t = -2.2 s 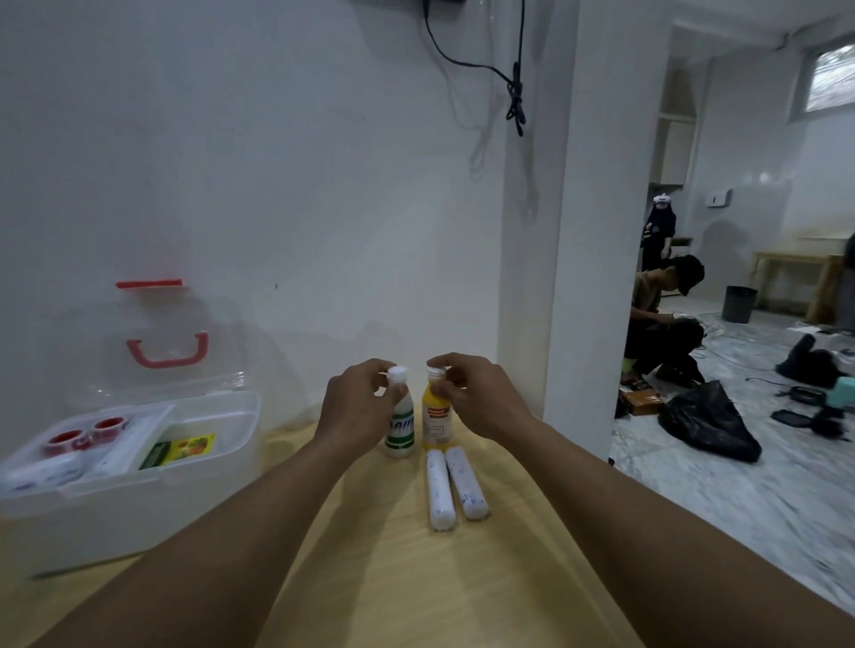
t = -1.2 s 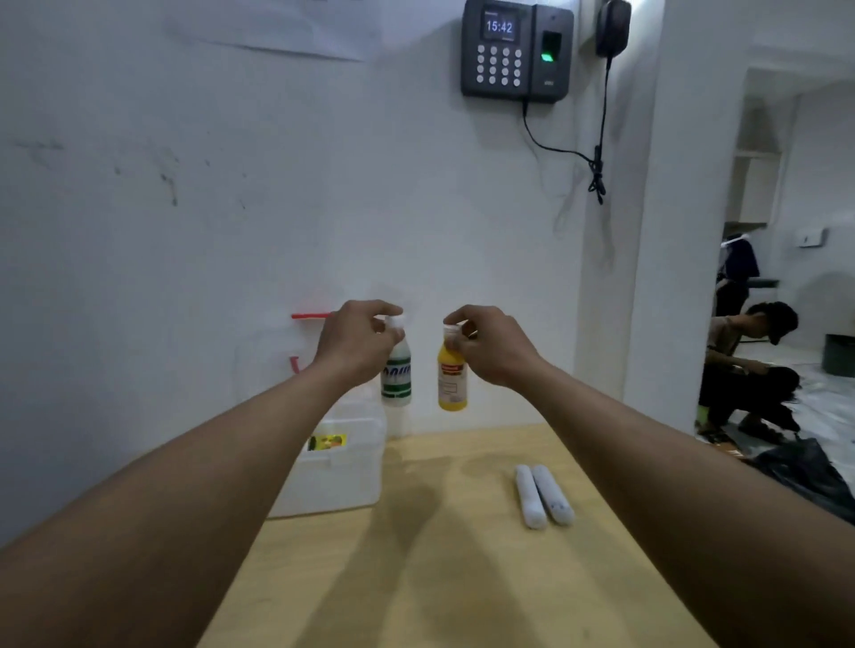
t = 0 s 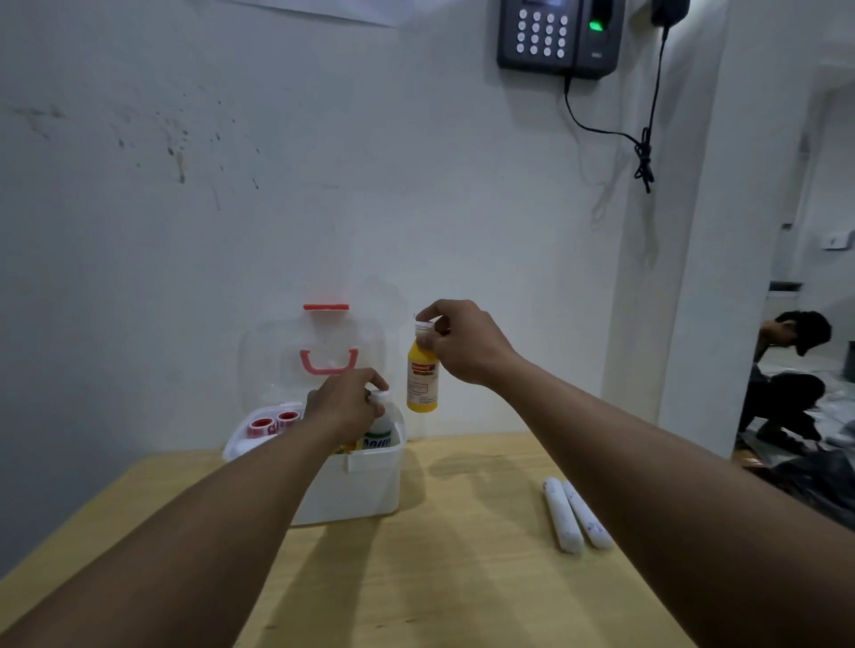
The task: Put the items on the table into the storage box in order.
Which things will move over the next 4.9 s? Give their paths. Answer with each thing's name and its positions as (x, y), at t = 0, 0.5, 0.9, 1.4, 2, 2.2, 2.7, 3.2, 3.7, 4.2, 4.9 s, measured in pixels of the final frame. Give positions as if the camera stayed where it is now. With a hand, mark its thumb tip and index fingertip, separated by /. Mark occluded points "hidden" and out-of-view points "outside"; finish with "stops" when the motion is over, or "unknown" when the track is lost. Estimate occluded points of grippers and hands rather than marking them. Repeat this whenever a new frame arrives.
white bottle with green label: (379, 430) (376, 410) stops
yellow bottle with white cap: (422, 370) (394, 381) (378, 417) (379, 435) stops
white wrapped bandage roll: (561, 516) (561, 516) (561, 516) (561, 516) (561, 516) (561, 516) (561, 516) (561, 523) (546, 515) (507, 450) (376, 385)
white wrapped bandage roll: (588, 516) (588, 516) (588, 516) (588, 516) (588, 516) (588, 516) (588, 516) (589, 515) (595, 520) (564, 464) (427, 389)
left hand: (381, 407)/(384, 383) (352, 396)/(360, 373) (341, 383)/(345, 360) (335, 386)/(344, 363) (419, 362)/(417, 338) (473, 372)/(467, 347) (554, 467)/(548, 448) (558, 494)/(563, 485) (558, 495)/(539, 487) (514, 423)/(512, 458) (375, 371)/(382, 333)
right hand: (422, 332)/(418, 315) (393, 343)/(391, 327) (374, 384)/(370, 368) (379, 418)/(374, 400) (449, 382)/(446, 363) (499, 395)/(498, 372) (582, 471)/(585, 449) (588, 497)/(585, 471) (583, 502)/(589, 488) (554, 446)/(560, 420) (426, 378)/(421, 343)

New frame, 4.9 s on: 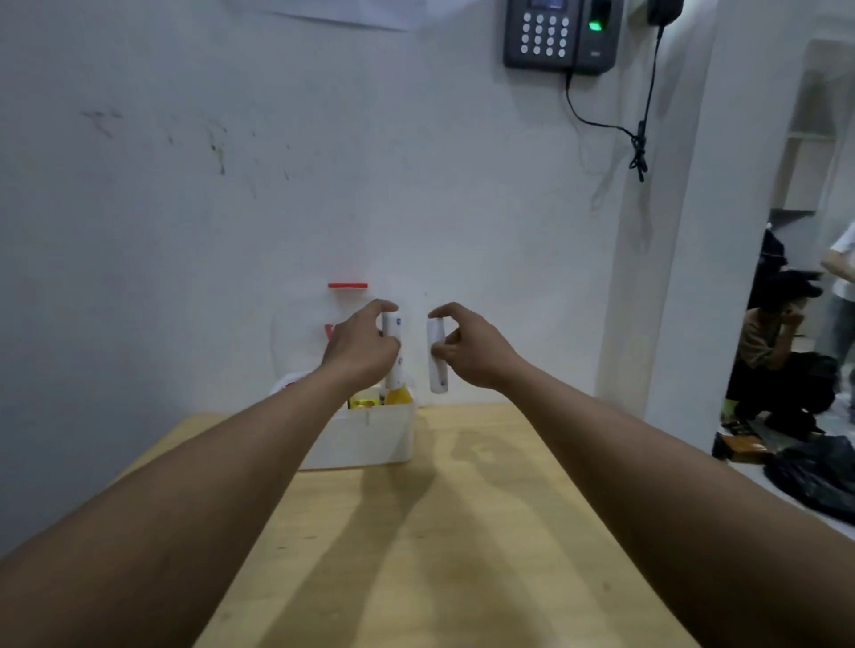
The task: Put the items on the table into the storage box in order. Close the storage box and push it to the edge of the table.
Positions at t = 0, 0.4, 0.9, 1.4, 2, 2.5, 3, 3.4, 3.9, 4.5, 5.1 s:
white wrapped bandage roll: (393, 350) (375, 362) (371, 376) (378, 389) (382, 398) (376, 399) (376, 399) (376, 399) hidden hidden hidden
white wrapped bandage roll: (437, 354) (403, 366) (401, 398) (404, 400) (405, 399) (405, 398) (405, 398) (405, 398) hidden hidden hidden
left hand: (392, 337)/(398, 306) (375, 345)/(376, 323) (373, 362)/(369, 338) (383, 377)/(381, 361) (386, 390)/(386, 379) (375, 353)/(376, 352) (334, 300)/(321, 271) (326, 299)/(317, 277) (309, 336)/(312, 320) (300, 380)/(310, 371) (327, 388)/(316, 370)
right hand: (436, 344)/(432, 315) (404, 358)/(403, 330) (424, 388)/(399, 389) (429, 390)/(403, 389) (432, 393)/(405, 389) (424, 361)/(412, 349) (379, 302)/(397, 282) (381, 304)/(396, 303) (397, 339)/(387, 318) (402, 377)/(399, 375) (358, 380)/(392, 363)

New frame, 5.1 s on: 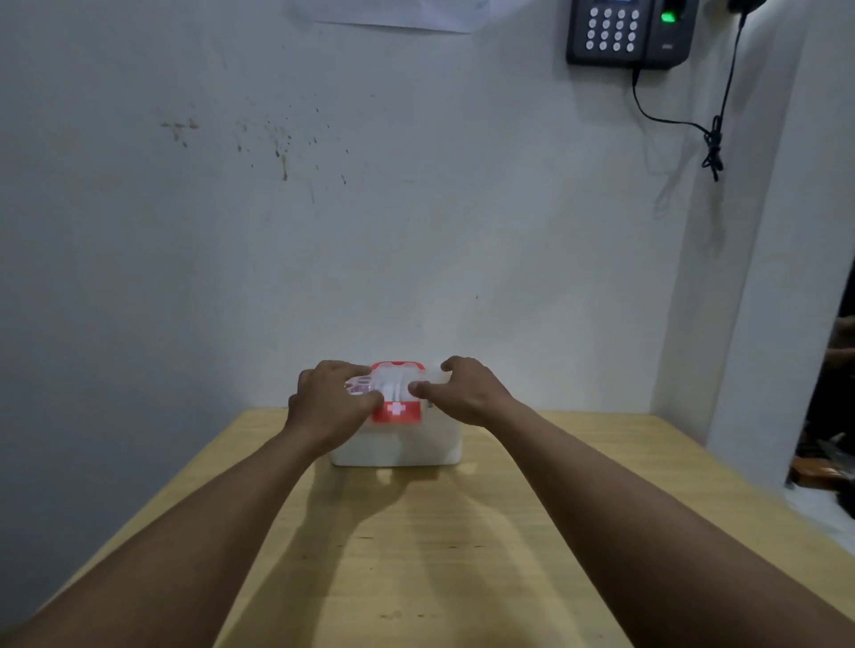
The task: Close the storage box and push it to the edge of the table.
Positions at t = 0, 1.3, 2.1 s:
yellow bottle with white cap: hidden (446, 399) (516, 388)
white first aid box with clear lid and red latch: (395, 420) (393, 420) (472, 406)
left hand: (383, 389)/(370, 371) (368, 436)/(339, 369) (447, 415)/(421, 354)
right hand: (413, 383)/(445, 367) (429, 440)/(450, 368) (504, 423)/(520, 361)

